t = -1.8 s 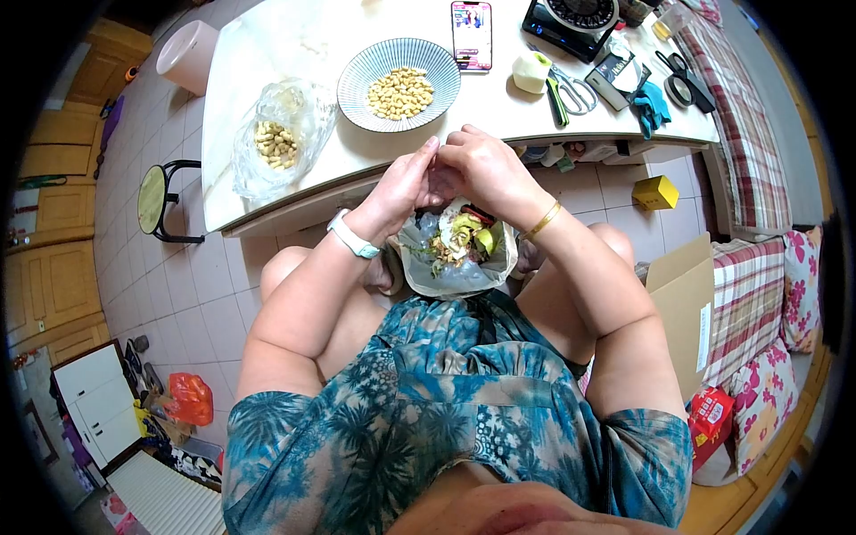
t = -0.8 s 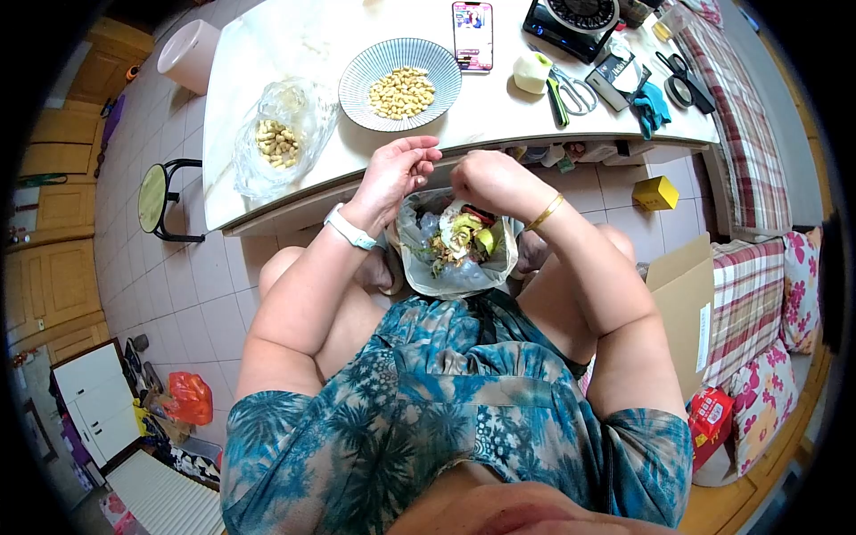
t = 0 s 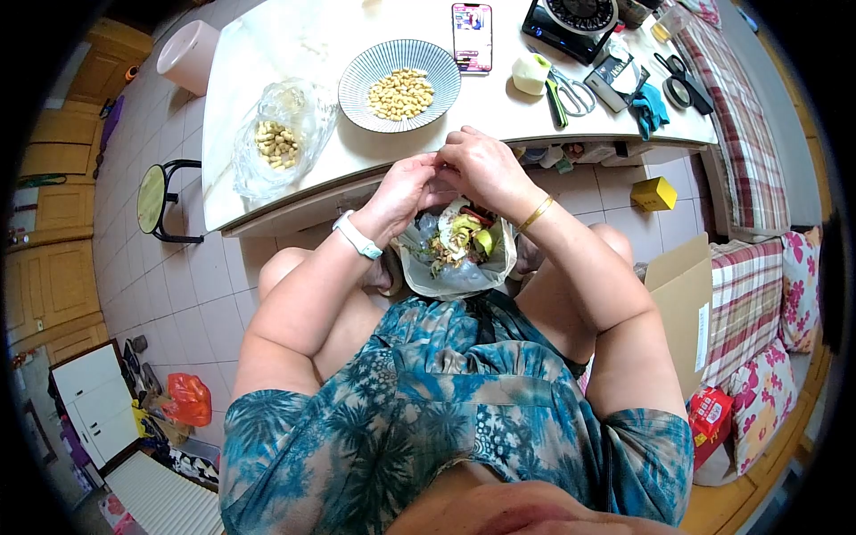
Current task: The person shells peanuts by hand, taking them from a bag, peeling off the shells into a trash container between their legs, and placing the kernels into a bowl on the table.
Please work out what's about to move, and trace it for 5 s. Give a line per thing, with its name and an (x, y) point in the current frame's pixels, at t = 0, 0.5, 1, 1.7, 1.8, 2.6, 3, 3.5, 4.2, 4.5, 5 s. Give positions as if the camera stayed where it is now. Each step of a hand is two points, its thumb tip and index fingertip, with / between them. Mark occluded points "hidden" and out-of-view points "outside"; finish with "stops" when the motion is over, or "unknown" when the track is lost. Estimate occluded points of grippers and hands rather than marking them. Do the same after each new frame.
peanut kernel: hidden hidden hidden hidden hidden (429, 147) (438, 152) (431, 164) (419, 138) (413, 124) (404, 105)
left hand: (440, 165)/(460, 163) (440, 168)/(459, 169) (438, 160)/(459, 164) (451, 171)/(463, 162) (452, 168)/(465, 164) (439, 149)/(448, 164) (446, 153)/(447, 171) (430, 148)/(452, 154) (434, 147)/(455, 154) (445, 159)/(456, 174) (469, 217)/(470, 219)
right hand: (449, 176)/(452, 168) (447, 179)/(445, 174) (449, 173)/(451, 167) (428, 98)/(430, 90) (430, 97)/(430, 90) (446, 150)/(450, 144) (453, 156)/(457, 151) (446, 173)/(449, 164) (455, 170)/(455, 163) (441, 162)/(441, 155) (411, 105)/(413, 100)

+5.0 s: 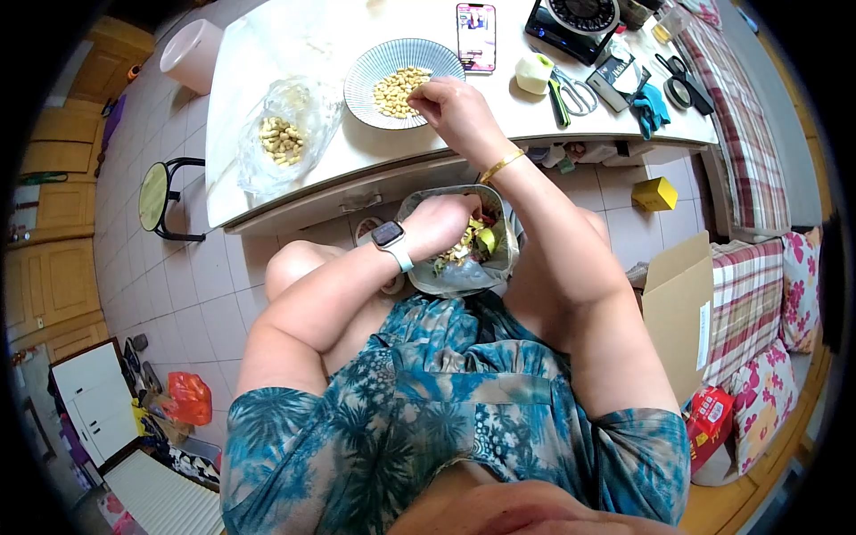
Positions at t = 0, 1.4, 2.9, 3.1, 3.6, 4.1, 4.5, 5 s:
peanut in shell: hidden hidden hidden hidden (365, 99) (388, 104) (409, 105) (424, 100)
left hand: (473, 213)/(474, 216) (454, 178)/(445, 168) (296, 146)/(290, 143) (267, 113)/(268, 108) (351, 103)/(359, 90) (375, 103)/(379, 94) (402, 110)/(409, 104) (426, 102)/(435, 98)
right hand: (416, 102)/(418, 97) (421, 90)/(426, 84) (433, 104)/(428, 88) (431, 100)/(425, 87) (398, 118)/(392, 102) (416, 117)/(414, 99) (414, 112)/(414, 99) (434, 111)/(433, 98)

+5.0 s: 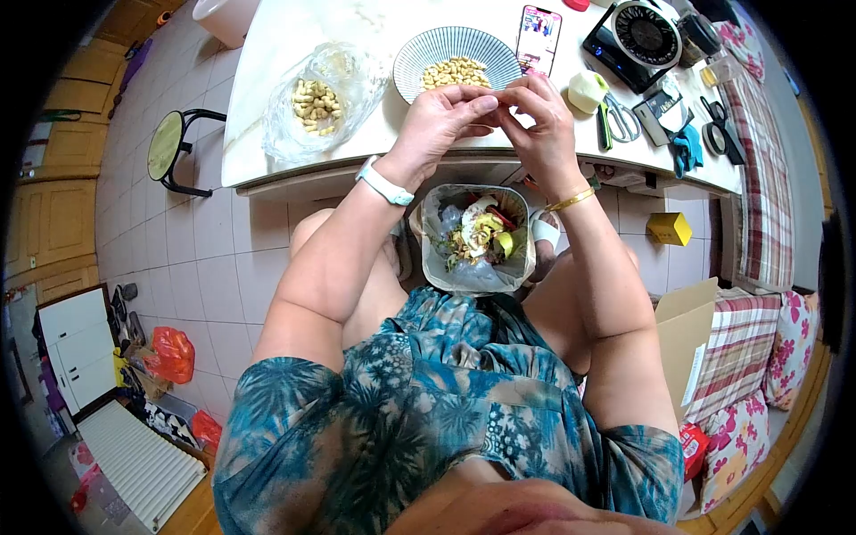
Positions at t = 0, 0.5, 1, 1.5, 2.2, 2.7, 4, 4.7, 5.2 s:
peanut in shell: (488, 98) (504, 97) (501, 96) (500, 102) (498, 96) (492, 96) (497, 105) (503, 117) hidden
left hand: (490, 100)/(496, 97) (491, 93)/(498, 89) (491, 96)/(503, 95) (488, 95)/(502, 97) (481, 91)/(499, 93) (476, 88)/(498, 90) (484, 101)/(500, 103) (489, 110)/(504, 114) (510, 177)/(514, 175)
right hand: (495, 110)/(498, 98) (504, 105)/(507, 93) (509, 109)/(512, 100) (509, 111)/(511, 100) (507, 99)/(506, 92) (534, 89)/(525, 84) (512, 121)/(510, 107) (517, 126)/(519, 116) (508, 130)/(509, 124)

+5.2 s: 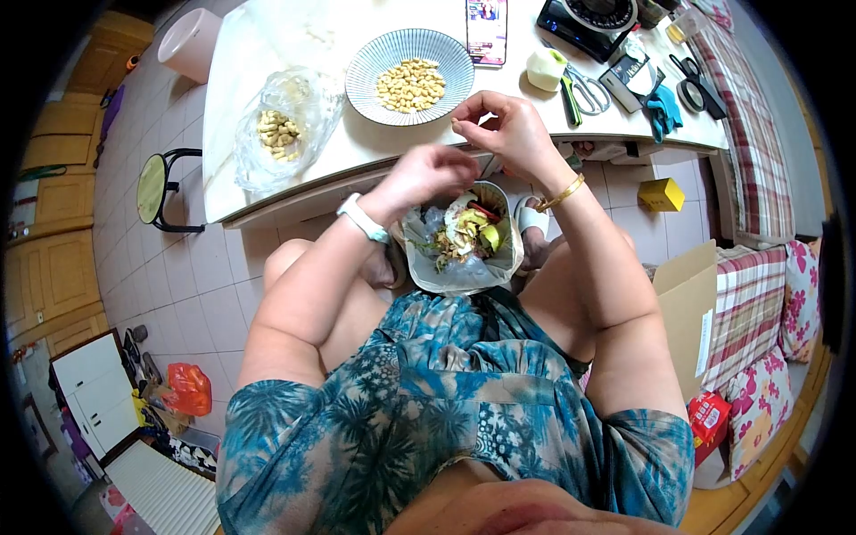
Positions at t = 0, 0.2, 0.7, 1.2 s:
left hand: (472, 172)/(479, 169) (473, 192)/(478, 192) (446, 146)/(472, 157) (447, 149)/(473, 159)
right hand: (459, 125)/(460, 118) (461, 140)/(462, 134) (468, 169)/(468, 162) (469, 174)/(465, 165)

